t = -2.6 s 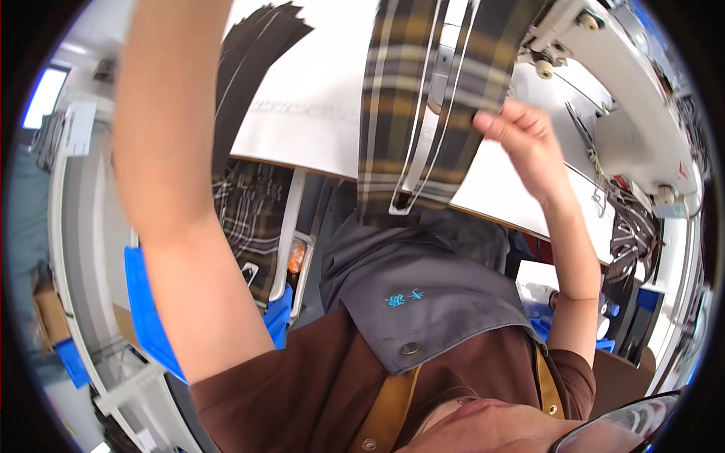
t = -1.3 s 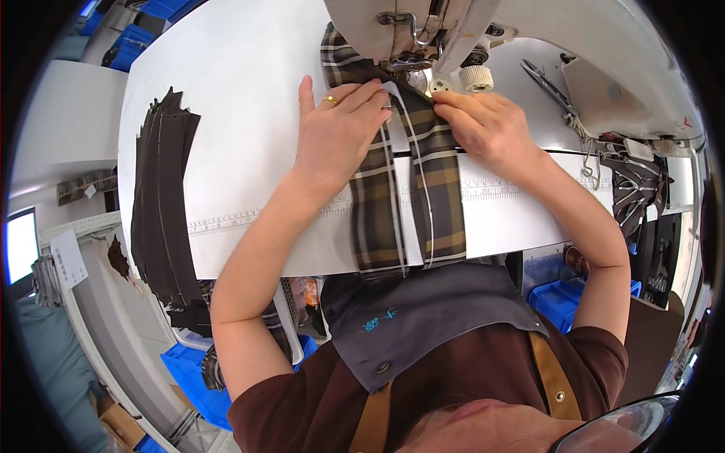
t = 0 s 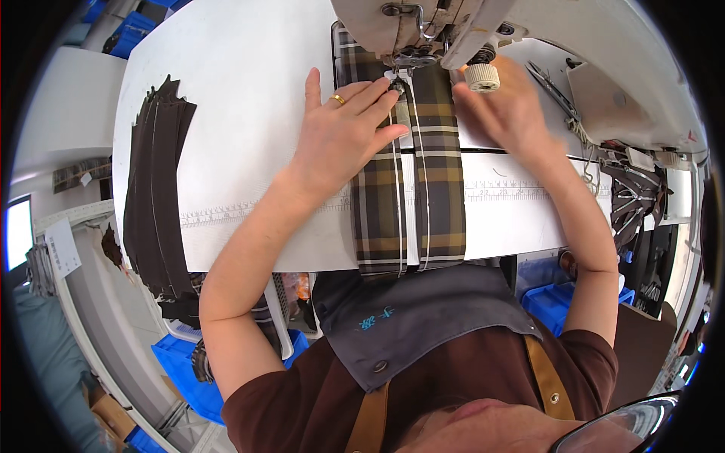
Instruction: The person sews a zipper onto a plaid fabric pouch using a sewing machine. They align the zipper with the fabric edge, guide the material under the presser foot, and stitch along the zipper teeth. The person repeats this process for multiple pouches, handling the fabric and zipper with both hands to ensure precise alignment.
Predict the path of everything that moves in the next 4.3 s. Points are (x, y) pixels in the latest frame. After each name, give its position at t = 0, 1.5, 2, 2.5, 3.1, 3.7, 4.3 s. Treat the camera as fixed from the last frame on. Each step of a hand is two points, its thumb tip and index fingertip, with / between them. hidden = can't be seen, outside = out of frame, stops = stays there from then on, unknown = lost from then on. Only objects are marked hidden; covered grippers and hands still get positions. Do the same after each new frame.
brown zipper with metal teeth: hidden hidden (511, 177) (421, 218) (423, 173) stops
left hand: (396, 130)/(388, 95) (399, 135)/(410, 103) (450, 302)/(459, 293) (424, 302)/(448, 294) (382, 112)/(389, 98) (386, 115)/(394, 101) (380, 116)/(396, 98)
right hand: (452, 98)/(460, 60) (623, 220)/(629, 214) (513, 198)/(516, 180) (432, 167)/(416, 151) (435, 127)/(425, 118) (432, 119)/(418, 100) (430, 121)/(418, 100)

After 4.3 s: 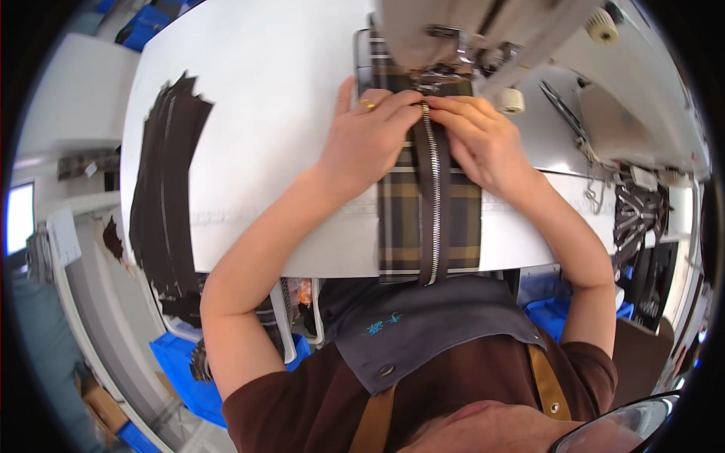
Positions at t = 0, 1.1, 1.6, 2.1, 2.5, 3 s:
plaid fabric panel: (426, 176) (416, 157) (419, 178) (440, 184) (452, 195) (456, 194)
dark brown fabric strip: hidden (158, 207) (350, 214) (378, 197) (393, 199) (389, 190)
left hand: (397, 128)/(414, 110) (197, 118)/(183, 117) (309, 205)/(344, 154) (369, 154)/(396, 119) (386, 134)/(417, 112) (388, 133)/(414, 111)

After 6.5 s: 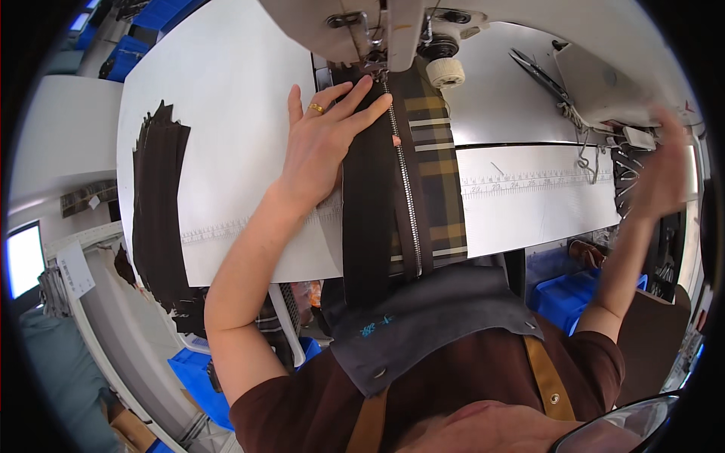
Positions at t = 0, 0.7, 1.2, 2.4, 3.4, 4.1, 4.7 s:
dark brown fabric strip: (367, 190) (371, 194) (372, 190) hidden (373, 188) (383, 191) (378, 198)
right hand: (659, 122)/(659, 85) (433, 107)/(389, 79) (420, 83)/(434, 80) (443, 69)/(442, 68) (439, 107)/(408, 89) (478, 126)/(466, 87) (439, 271)/(415, 256)

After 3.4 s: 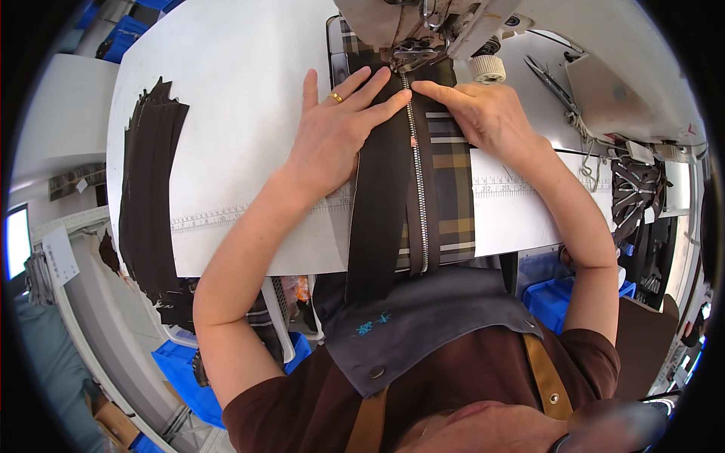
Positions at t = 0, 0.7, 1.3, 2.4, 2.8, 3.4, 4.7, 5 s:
brown zipper with metal teeth: (419, 172) (418, 170) (416, 185) (430, 190) (424, 194) (420, 195) (413, 177) (414, 166)
dark brown fabric strip: (379, 181) (390, 185) (386, 192) (388, 197) (389, 200) (391, 201) (390, 190) (390, 180)
left hand: (394, 139)/(404, 95) (376, 195)/(415, 162) (392, 257)/(399, 225) (395, 263)/(404, 236) (381, 255)/(403, 233) (387, 258)/(406, 236) (424, 147)/(425, 93) (389, 148)/(385, 108)
right hand: (451, 105)/(423, 83) (490, 127)/(484, 87) (440, 269)/(419, 252) (446, 262)/(430, 252) (434, 273)/(427, 268) (428, 282)/(422, 272) (430, 273)/(417, 249) (432, 274)/(416, 259)

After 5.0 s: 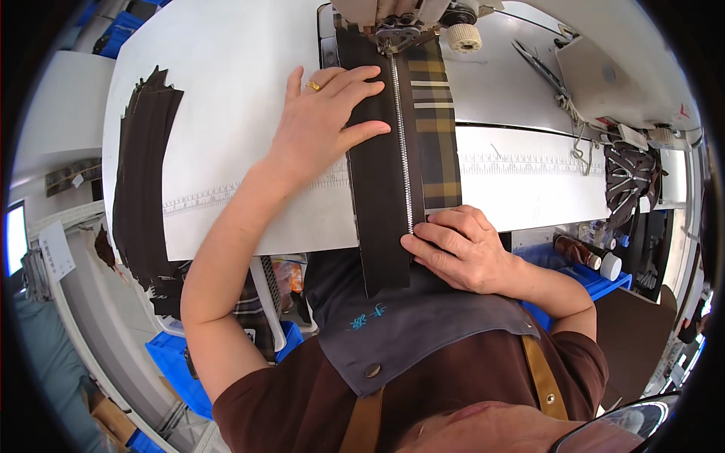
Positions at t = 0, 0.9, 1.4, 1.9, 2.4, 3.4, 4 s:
plaid fabric panel: (433, 142) (431, 129) (404, 163) (397, 143) (397, 130) stops
brown zipper with metal teeth: (403, 147) (400, 113) (395, 83) (394, 67) (395, 64) (396, 61) hidden
dark brown fabric strip: (379, 161) (375, 131) (370, 100) (362, 62) (357, 44) (354, 34) (355, 38)
left hand: (378, 129)/(374, 90) (378, 115)/(376, 80) (381, 113)/(380, 80) (375, 116)/(385, 90) (373, 86)/(381, 67) (372, 76)/(384, 66) (378, 75)/(374, 62)
right hand: (422, 257)/(406, 239) (424, 224)/(407, 186) (417, 152)/(400, 123) (429, 125)/(401, 102) (427, 99)/(392, 81) (423, 48)/(417, 49) (389, 72)/(394, 53)

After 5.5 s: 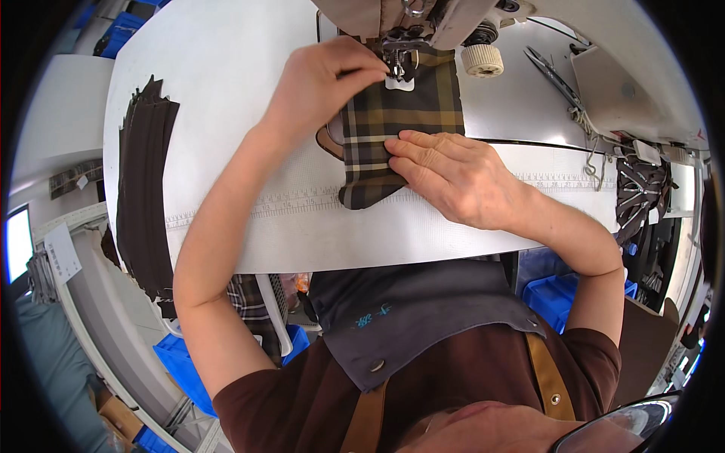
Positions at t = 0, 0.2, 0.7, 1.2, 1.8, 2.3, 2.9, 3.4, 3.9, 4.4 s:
plaid fabric panel: (402, 119) (404, 137) (405, 137) (406, 136) (405, 124) (404, 120) (405, 120) (394, 107) (307, 49) (363, 146)
brown zipper with metal teeth: (400, 66) (400, 69) (402, 74) (400, 66) hidden hidden hidden hidden (204, 47) (375, 182)
dark brown fabric strip: (365, 48) (360, 47) (360, 46) (360, 46) (354, 38) (352, 38) (352, 36) (272, 53) (209, 78) (404, 192)
left hand: (373, 77)/(376, 69) (371, 88)/(383, 79) (367, 88)/(383, 80) (360, 89)/(385, 81) (359, 76)/(383, 67) (358, 74)/(381, 62) (365, 79)/(385, 69) outside (143, 82)/(149, 65) (359, 363)/(385, 315)
right hand: (413, 178)/(405, 158) (432, 112)/(423, 93) (427, 81)/(399, 64) (437, 98)/(405, 80) (427, 85)/(401, 69) (429, 84)/(400, 66) (431, 82)/(402, 69) (448, 87)/(436, 67) (432, 111)/(419, 76) (432, 76)/(426, 28)

